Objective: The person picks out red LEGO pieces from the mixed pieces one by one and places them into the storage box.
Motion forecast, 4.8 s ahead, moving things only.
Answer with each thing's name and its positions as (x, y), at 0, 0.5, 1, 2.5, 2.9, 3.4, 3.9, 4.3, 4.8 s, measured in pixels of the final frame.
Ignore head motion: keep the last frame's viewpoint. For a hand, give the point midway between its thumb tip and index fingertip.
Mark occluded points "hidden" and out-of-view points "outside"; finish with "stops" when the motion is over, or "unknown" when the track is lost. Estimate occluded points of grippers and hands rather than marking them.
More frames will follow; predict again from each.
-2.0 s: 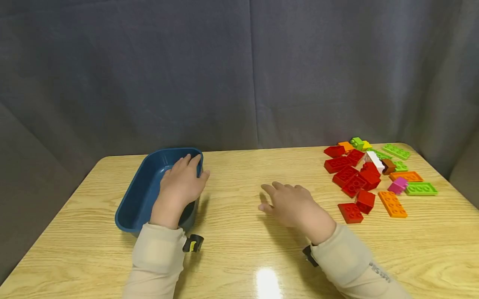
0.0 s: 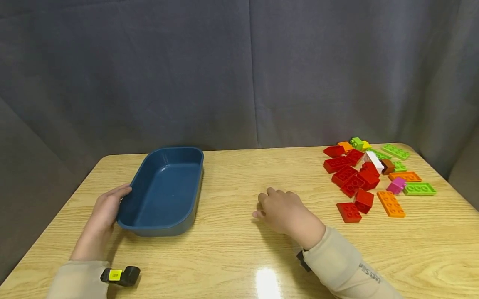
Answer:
blue plastic storage box: (162, 190) (183, 189) (196, 188) (226, 181) (234, 182) (241, 179) (250, 177) stops
left hand: (139, 183) (158, 179) (168, 181) (199, 176) (206, 176) (212, 175) (220, 173) stops
right hand: (259, 206) (261, 203) (262, 199) (276, 185) (289, 189) (307, 183) (324, 176) (338, 176) (340, 188)

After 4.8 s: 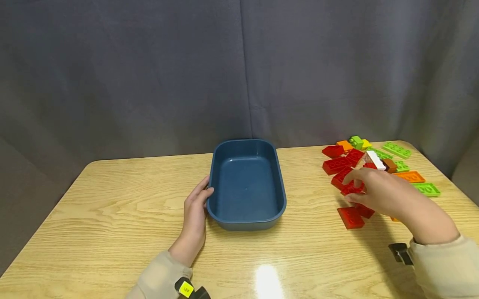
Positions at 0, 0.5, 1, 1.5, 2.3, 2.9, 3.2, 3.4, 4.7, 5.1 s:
blue plastic storage box: (246, 184) (246, 184) (249, 185) (251, 186) (258, 191) stops
tall red square brick: (365, 209) (365, 209) (364, 205) (363, 201) (362, 198) (321, 179) (300, 182) (294, 187) (287, 205) (254, 215)
left hand: (215, 180) (215, 180) (217, 180) (219, 182) (224, 187) stops
right hand: (341, 191) (353, 201) (354, 203) (353, 204) (360, 196) (317, 176) (297, 182) (290, 187) (280, 200) (281, 201)

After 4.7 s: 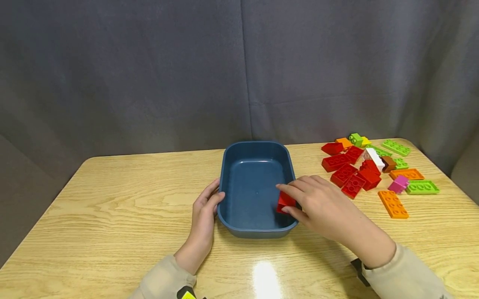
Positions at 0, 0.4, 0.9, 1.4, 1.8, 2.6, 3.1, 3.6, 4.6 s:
tall red square brick: (286, 202) (253, 212) stops
red sloped brick: (348, 216) (348, 216) (348, 216) (348, 216) (348, 216) (348, 216) (343, 213) (339, 207) (311, 155)
right hand: (279, 197) (281, 198) (297, 181) (311, 178) (322, 187) (334, 207) (339, 212) (337, 206) (307, 157)

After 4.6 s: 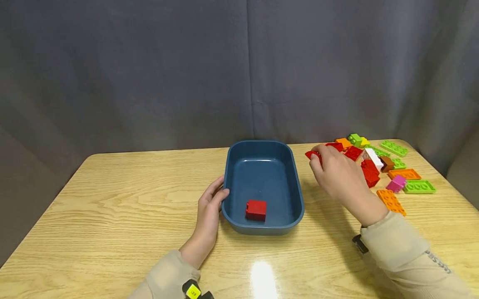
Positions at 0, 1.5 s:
red sloped brick: (313, 154) (276, 162)
right hand: (308, 156) (274, 165)

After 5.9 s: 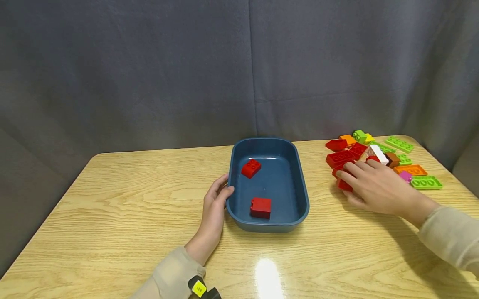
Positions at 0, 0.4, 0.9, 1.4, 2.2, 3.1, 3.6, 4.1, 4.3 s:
short red rectangular brick: (345, 184) (335, 177) (318, 164) (305, 147) (286, 154) (273, 161) (265, 159) stops
right hand: (336, 183) (329, 179) (313, 167) (299, 151) (283, 159) (282, 161) (284, 160) (302, 152) (313, 156)

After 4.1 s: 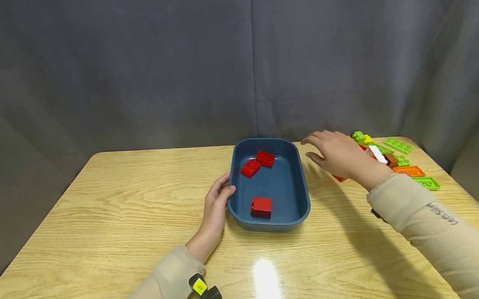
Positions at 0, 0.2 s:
right hand: (302, 152) (313, 156)

